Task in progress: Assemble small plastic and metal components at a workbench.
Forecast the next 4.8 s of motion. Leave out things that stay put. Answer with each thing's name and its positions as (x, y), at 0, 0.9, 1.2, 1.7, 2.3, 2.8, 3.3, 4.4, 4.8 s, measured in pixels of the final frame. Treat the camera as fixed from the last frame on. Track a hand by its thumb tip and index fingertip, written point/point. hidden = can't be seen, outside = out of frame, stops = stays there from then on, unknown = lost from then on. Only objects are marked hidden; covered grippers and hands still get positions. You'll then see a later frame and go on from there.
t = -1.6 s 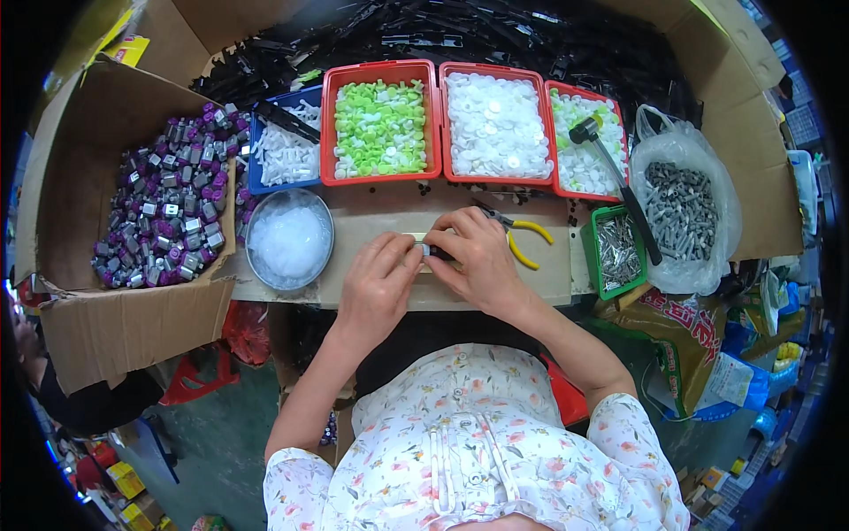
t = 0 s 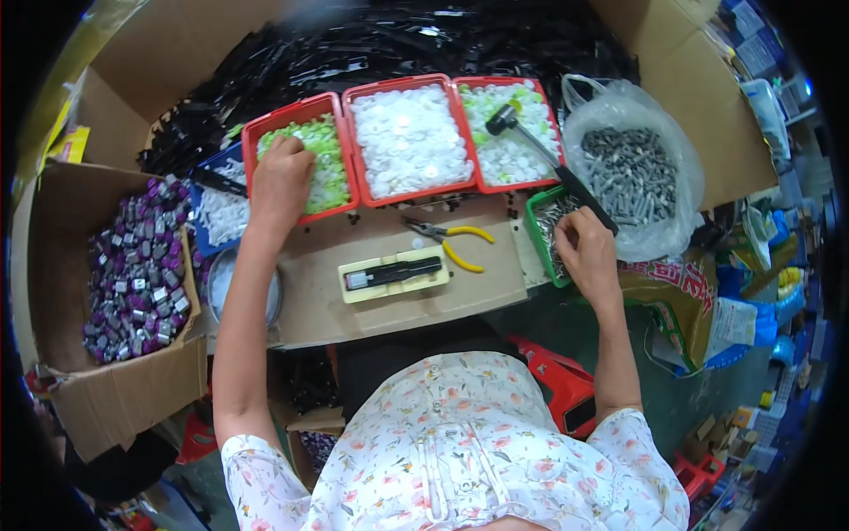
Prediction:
small white pinion gear: hidden (379, 234) (418, 271) (414, 280) (418, 278) (400, 283) (386, 291) (370, 277) (376, 276)
thin metal axle pin: hidden hidden (432, 276) (422, 282) (420, 282) (404, 283) (390, 291) (376, 276) (380, 274)
left hand: (309, 166)/(309, 159) (361, 230)/(369, 223) (398, 267)/(409, 262) (402, 275)/(409, 269) (400, 283)/(410, 279) (396, 297)/(394, 280) (398, 303)/(389, 274) (386, 298)/(383, 283) (383, 294)/(381, 281)
right hand: (560, 229)/(567, 227) (533, 233)/(535, 230) (444, 288)/(451, 284) (436, 293)/(443, 289) (429, 290)/(432, 279) (419, 281)/(414, 274) (403, 289)/(399, 279) (393, 275)/(391, 266) (407, 272)/(405, 262)

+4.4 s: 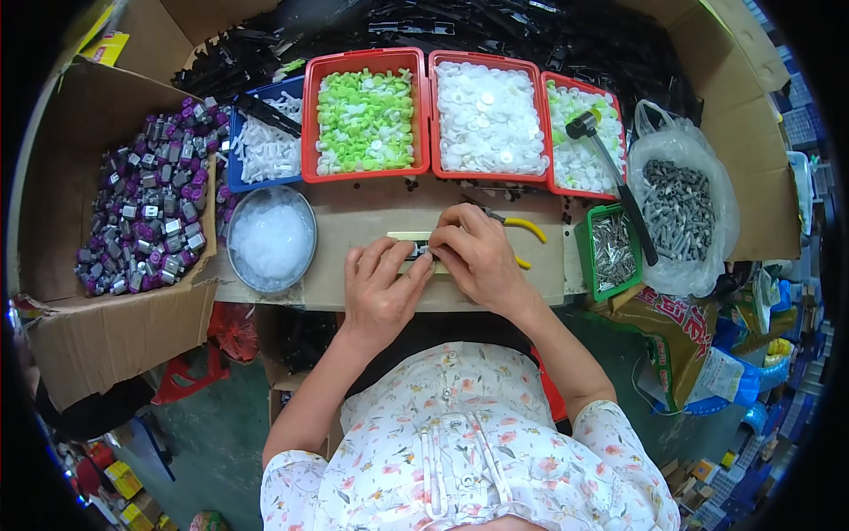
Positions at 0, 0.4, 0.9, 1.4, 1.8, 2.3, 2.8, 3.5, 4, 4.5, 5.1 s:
flat white plastic gear: hidden hidden hidden hidden hidden (482, 189) (495, 204) (477, 235) (434, 252) stops
thin metal axle pin: hidden hidden hidden hidden (593, 226) (501, 200) (496, 210) (477, 242) (434, 253) stops
left hand: (424, 275)/(427, 259) (423, 269)/(426, 255) (463, 166)/(465, 153) (488, 158)/(490, 153) (476, 153)/(478, 150) (477, 175)/(478, 177) (488, 203)/(489, 197) (473, 251)/(473, 219) (426, 268)/(423, 237) (429, 283)/(434, 263) (423, 282)/(434, 265)
right hand: (438, 252)/(439, 242) (456, 252)/(458, 242) (606, 243)/(612, 235) (612, 240)/(614, 234) (599, 233)/(602, 228) (512, 212)/(517, 207) (502, 228)/(506, 221) (486, 241)/(490, 229) (447, 261)/(448, 251) stops

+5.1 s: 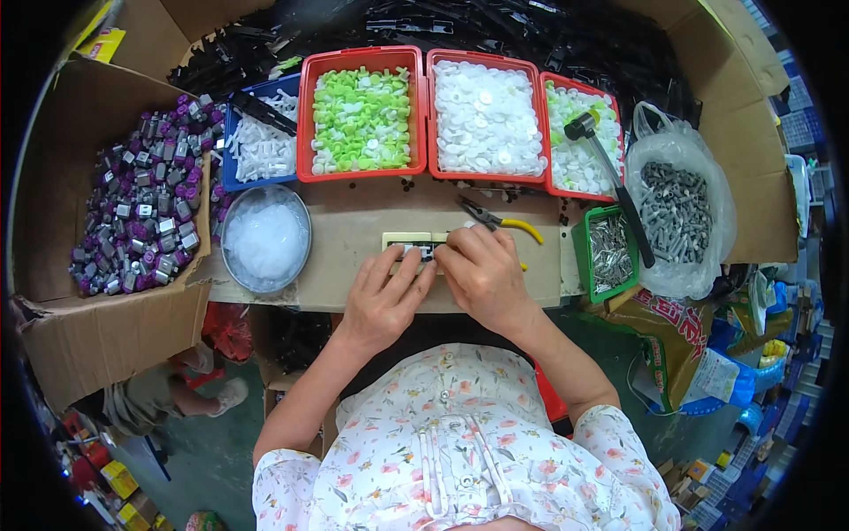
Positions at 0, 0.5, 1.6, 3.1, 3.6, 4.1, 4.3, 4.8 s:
small white plastic gear: hidden hidden hidden (518, 233) (504, 232) (507, 243) (500, 242) (485, 259)
thin metal axle pin: hidden hidden hidden hidden (505, 237) (506, 245) (504, 245) (484, 262)
left hand: (418, 283)/(430, 266) (414, 282)/(425, 264) (556, 178)/(561, 178) (505, 241)/(516, 230) (493, 243)/(495, 231) (492, 253)/(499, 242) (486, 256)/(491, 242) (484, 270)/(485, 240)
right hand: (446, 266)/(441, 254) (446, 274)/(442, 259) (595, 250)/(599, 248) (522, 249)/(526, 249) (511, 249)/(514, 250) (510, 255)/(510, 253) (516, 245)/(517, 241) (501, 265)/(502, 258)

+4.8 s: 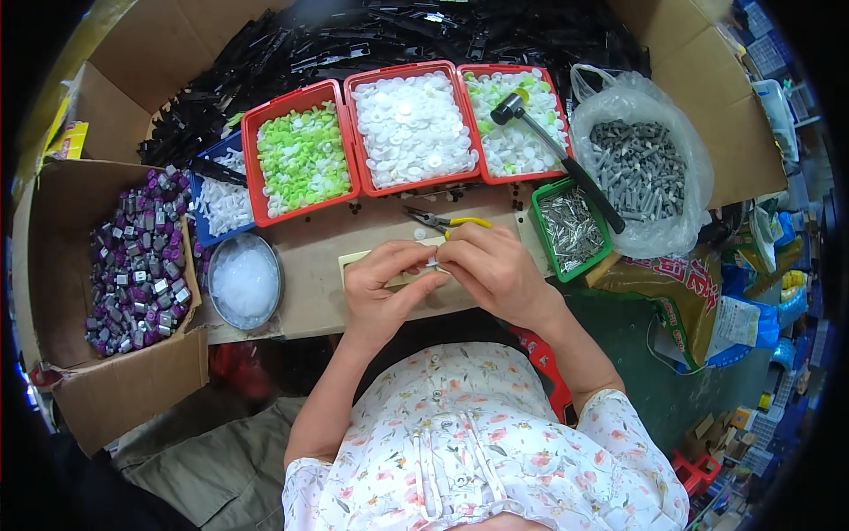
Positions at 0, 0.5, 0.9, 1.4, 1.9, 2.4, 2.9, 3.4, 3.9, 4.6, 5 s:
small white plastic gear: (432, 263) (418, 265) (416, 269) (404, 272) (389, 269) (395, 275) (398, 261) (395, 262) hidden hidden (399, 262)
thin metal axle pin: (432, 265) (419, 266) (416, 271) (404, 275) (390, 272) (395, 278) (398, 263) hidden hidden hidden hidden
left hand: (436, 272)/(430, 244) (427, 277)/(420, 251) (427, 283)/(419, 256) (414, 286)/(404, 258) (395, 288)/(379, 262) (401, 288)/(390, 261) (396, 290)/(383, 265) (402, 292)/(398, 273) (396, 292)/(395, 278) (398, 291)/(399, 274) (274, 219)/(268, 206)
right hand: (449, 266)/(446, 259) (433, 270)/(434, 260) (430, 274)/(429, 264) (420, 277)/(413, 267) (407, 277)/(400, 266) (413, 283)/(405, 273) (414, 269)/(409, 261) (413, 271)/(404, 256) (408, 276)/(398, 261) (628, 191)/(615, 173) (624, 174)/(618, 159)

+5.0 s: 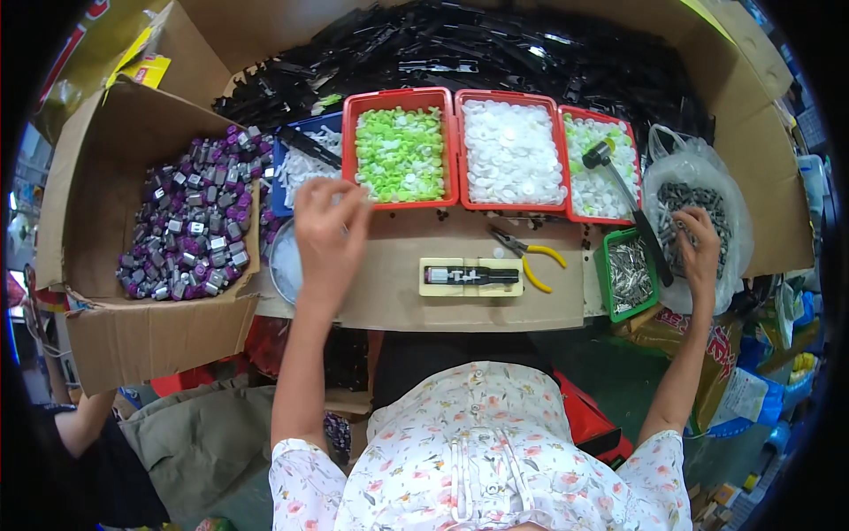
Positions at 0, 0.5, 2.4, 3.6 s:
white plastic shaft: hidden hidden (292, 232) (382, 284)
small gray sleeve: hidden (676, 227) (631, 224) (452, 285)
left hand: (363, 206)/(361, 192) (311, 188)/(305, 174) (283, 247)/(280, 242) (362, 291)/(361, 286)
right hand: (678, 233)/(676, 218) (674, 231)/(673, 219) (629, 235)/(628, 213) (456, 290)/(447, 274)

